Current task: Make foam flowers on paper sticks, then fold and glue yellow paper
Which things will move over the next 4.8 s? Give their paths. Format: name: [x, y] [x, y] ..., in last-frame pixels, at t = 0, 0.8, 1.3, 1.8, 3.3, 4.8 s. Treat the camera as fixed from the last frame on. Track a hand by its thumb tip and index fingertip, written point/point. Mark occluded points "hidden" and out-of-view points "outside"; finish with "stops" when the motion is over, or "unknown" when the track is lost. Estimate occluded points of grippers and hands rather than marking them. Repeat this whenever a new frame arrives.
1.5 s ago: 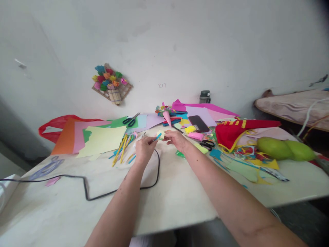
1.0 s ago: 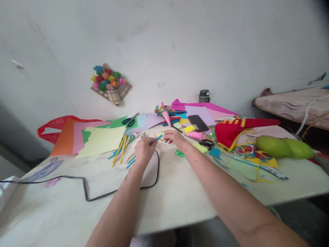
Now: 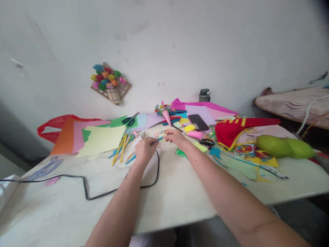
blue paper stick: [156, 141] [156, 141] [156, 141] hidden [145, 162] [145, 165]
pale yellow foam flower: [162, 137] [163, 137] [163, 137] hidden [154, 139] [155, 140]
right hand: [163, 137]/[164, 138] [162, 138]/[162, 136] [163, 139]/[161, 137] [166, 131]/[163, 134] [159, 139]/[155, 136] [159, 141]/[153, 137]

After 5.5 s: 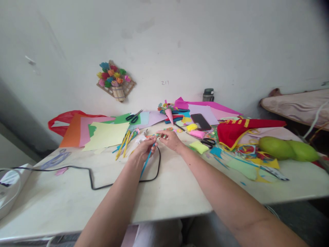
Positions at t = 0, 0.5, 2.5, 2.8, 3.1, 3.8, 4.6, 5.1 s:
blue paper stick: [148, 159] [148, 158] [145, 136] [145, 137] [142, 140] [151, 130] [146, 131] [147, 129]
pale yellow foam flower: [158, 137] [158, 135] hidden [146, 128] [142, 129] [150, 118] [146, 113] [149, 111]
right hand: [160, 139]/[155, 134] [161, 138]/[155, 129] [146, 139]/[147, 142] [145, 142]/[148, 144] [145, 149]/[147, 151] [152, 139]/[152, 142] [150, 145]/[152, 147] [153, 146]/[151, 144]

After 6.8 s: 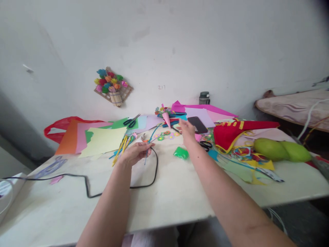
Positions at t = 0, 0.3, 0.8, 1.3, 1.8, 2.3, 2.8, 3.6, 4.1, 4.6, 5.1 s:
blue paper stick: [151, 140] [151, 143] [151, 143] [149, 142] [145, 139] [124, 140] hidden hidden hidden hidden hidden
left hand: [151, 146]/[154, 146] [152, 147]/[153, 150] [151, 147]/[153, 149] [149, 147]/[151, 149] [147, 143]/[149, 145] [128, 142]/[127, 146] [127, 147]/[123, 146] [135, 138]/[135, 144] [140, 140]/[139, 140] [154, 145]/[151, 140] [151, 145]/[150, 138]
right hand: [181, 119]/[179, 120] [162, 129]/[161, 129] [184, 117]/[180, 120] [172, 125]/[171, 127] [164, 130]/[167, 135] [167, 130]/[167, 137] [166, 134]/[165, 138] [162, 151]/[160, 155] [173, 130]/[171, 130] [172, 127]/[170, 126] [159, 138]/[157, 139]

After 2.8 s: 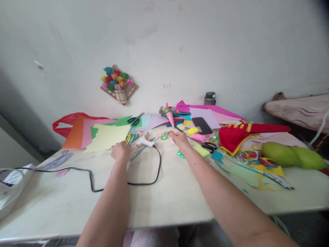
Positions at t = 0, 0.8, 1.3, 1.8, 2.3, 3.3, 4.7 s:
lilac paper stick: hidden hidden [156, 138] [156, 138] [156, 138] hidden [156, 145]
left hand: [130, 144]/[126, 143] [139, 136]/[139, 142] [144, 138]/[142, 138] [157, 144]/[154, 139] [155, 144]/[154, 137] [154, 143]/[153, 136] [162, 142]/[162, 145]
right hand: [170, 133]/[169, 137] [165, 150]/[163, 154] [177, 130]/[175, 129] [176, 127]/[174, 126] [162, 137]/[160, 138] [160, 135]/[158, 136] [168, 128]/[165, 124]

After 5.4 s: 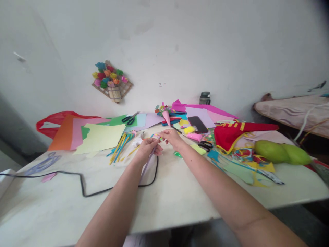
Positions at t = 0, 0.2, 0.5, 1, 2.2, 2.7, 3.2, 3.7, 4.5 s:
lilac paper stick: [149, 159] [150, 158] [150, 157] [156, 150] [128, 164] [131, 157] [133, 133] [139, 144] [140, 147]
white hot glue gun: [138, 141] [138, 141] [138, 141] [138, 141] [137, 139] [150, 131] [169, 123] [168, 128] [167, 129]
left hand: [161, 140]/[160, 143] [162, 140]/[161, 141] [162, 140]/[161, 140] [161, 143]/[158, 140] [126, 131]/[126, 133] [122, 133]/[123, 131] [135, 126]/[135, 126] [144, 137]/[145, 136] [148, 138]/[147, 137]
right hand: [158, 134]/[159, 137] [159, 135]/[160, 138] [158, 135]/[160, 138] [157, 134]/[158, 138] [142, 144]/[141, 136] [158, 132]/[157, 131] [164, 129]/[166, 131] [164, 131]/[164, 137] [163, 134]/[168, 140]

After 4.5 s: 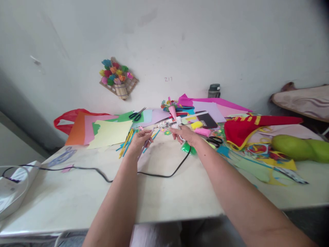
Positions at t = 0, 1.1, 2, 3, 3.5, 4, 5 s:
lilac paper stick: [147, 142] [147, 142] [145, 142] [135, 146] [139, 148] [146, 146] [154, 147]
white hot glue gun: [174, 123] [174, 124] [173, 123] [159, 137] [150, 133] [155, 135] hidden
left hand: [154, 133]/[153, 132] [154, 133]/[154, 133] [152, 132]/[152, 132] [138, 128]/[138, 125] [144, 128]/[144, 126] [153, 131]/[154, 130] [161, 134]/[162, 134]
right hand: [169, 129]/[174, 135] [170, 129]/[175, 135] [169, 128]/[174, 134] [165, 140]/[161, 132] [154, 138]/[152, 136] [158, 131]/[160, 131] [188, 127]/[186, 129]

